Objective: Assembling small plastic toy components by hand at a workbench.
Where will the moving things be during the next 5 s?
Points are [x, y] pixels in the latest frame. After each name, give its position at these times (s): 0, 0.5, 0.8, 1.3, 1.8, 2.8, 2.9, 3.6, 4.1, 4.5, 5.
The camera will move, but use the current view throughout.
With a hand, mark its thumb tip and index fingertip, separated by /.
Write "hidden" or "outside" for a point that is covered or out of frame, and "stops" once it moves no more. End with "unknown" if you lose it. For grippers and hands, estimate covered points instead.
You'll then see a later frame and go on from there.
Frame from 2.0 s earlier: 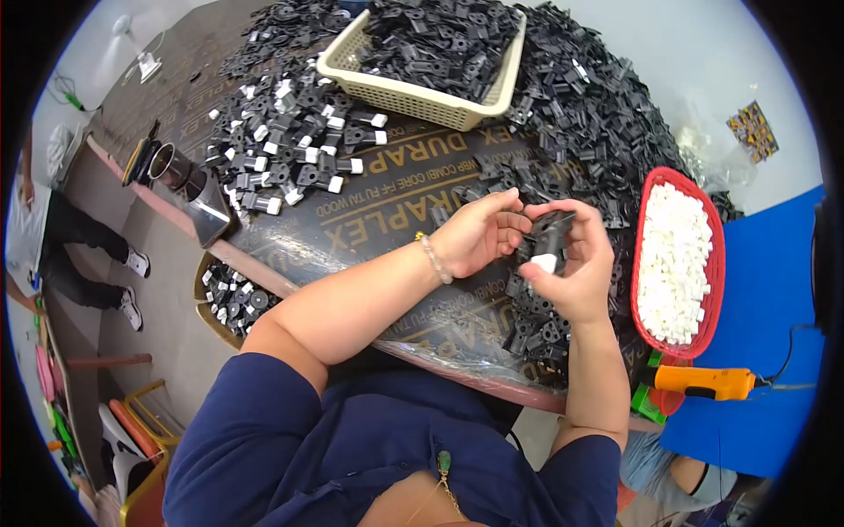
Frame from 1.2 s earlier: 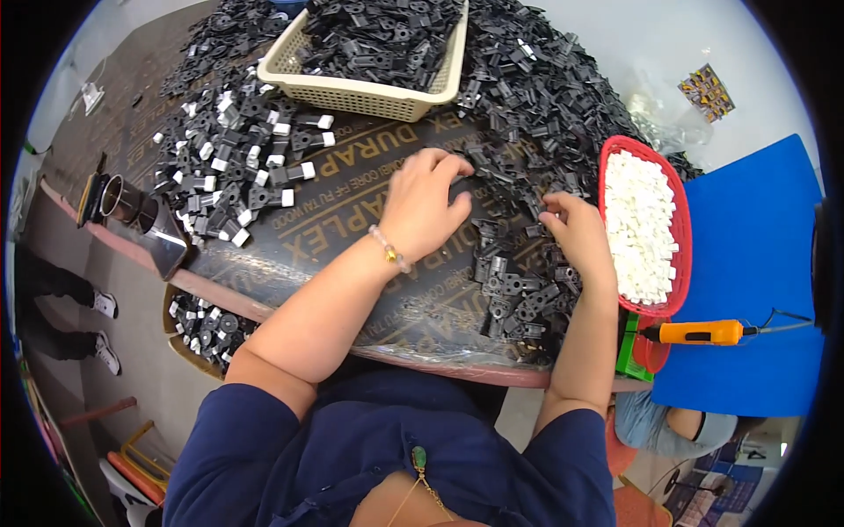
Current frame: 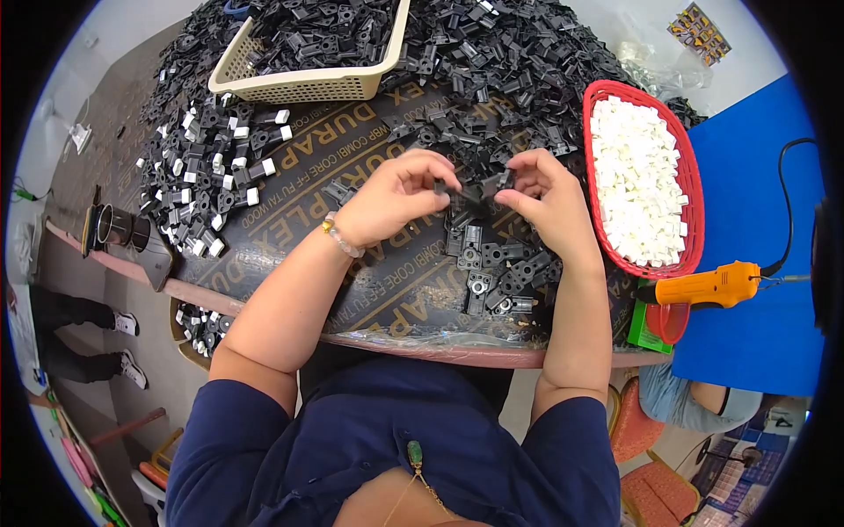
black plastic half-shell: [448, 192] [451, 186] [451, 197] [466, 184] [455, 192] [425, 149] [424, 149] [429, 155] [429, 159] [434, 159] [452, 141]
black plastic half-shell: [497, 184] [473, 189] [469, 188] [476, 188] [464, 187] [429, 148] [428, 148] [432, 153] [433, 157] [438, 157] [457, 140]
left hand: [443, 196]/[453, 172] [442, 170]/[464, 161] [448, 179]/[463, 172] [460, 185]/[476, 178] [452, 208]/[451, 199] [440, 171]/[426, 131] [440, 170]/[425, 131] [447, 176]/[425, 136] [449, 182]/[428, 143] [448, 187]/[439, 139] [427, 154]/[459, 140]
right hand: [500, 199]/[511, 177] [478, 207]/[482, 163] [472, 210]/[473, 172] [475, 206]/[477, 169] [472, 190]/[477, 184] [454, 194]/[459, 174] [453, 194]/[458, 175] [461, 194]/[467, 180] [460, 197]/[465, 182] [454, 204]/[458, 189] [426, 201]/[451, 107]

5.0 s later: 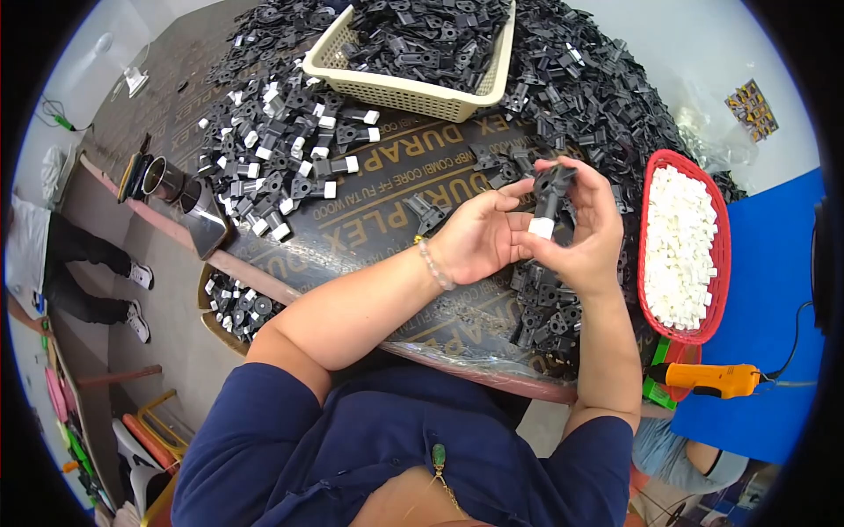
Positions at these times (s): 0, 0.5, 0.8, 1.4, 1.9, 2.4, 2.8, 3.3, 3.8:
black plastic half-shell: [425, 212] [449, 214] [464, 215] [499, 218] [518, 202] [536, 238] [529, 257] [545, 228] [554, 231]
black plastic half-shell: hidden hidden hidden [595, 229] [589, 224] [548, 208] [538, 244] [556, 222] [554, 226]
left hand: [519, 194]/[543, 186] [506, 196]/[511, 163] [449, 228]/[459, 202] [508, 185]/[514, 192] [517, 221]/[508, 179] [528, 226]/[544, 209] [529, 240]/[544, 232] [533, 223]/[543, 203] [534, 232]/[548, 214]
right hand: [518, 240]/[556, 161] [345, 112]/[352, 55] [584, 170]/[591, 151] [593, 238]/[600, 219] [584, 233]/[585, 213] [546, 244]/[548, 217] [548, 257]/[554, 226] [553, 243]/[564, 207] [546, 243]/[563, 212]

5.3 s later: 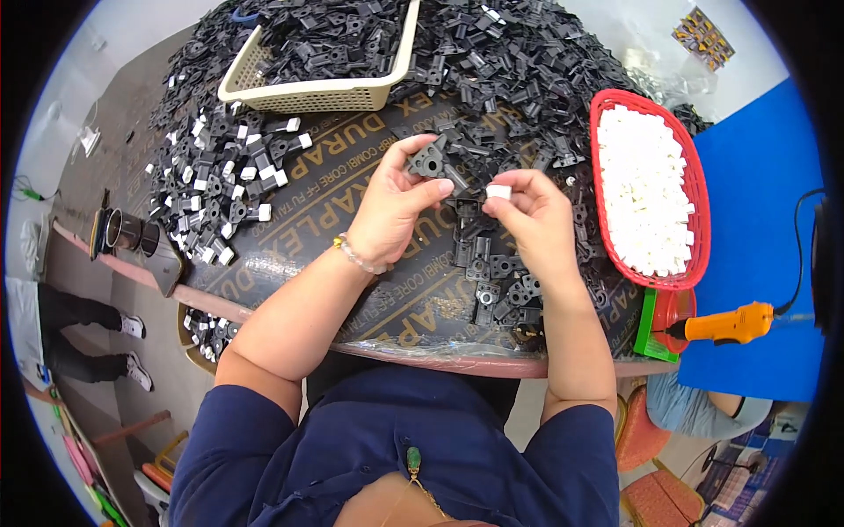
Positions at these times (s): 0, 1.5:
left hand: [450, 187]/[435, 143] [414, 154]/[437, 153]
right hand: [495, 200]/[496, 180] [242, 232]/[229, 149]

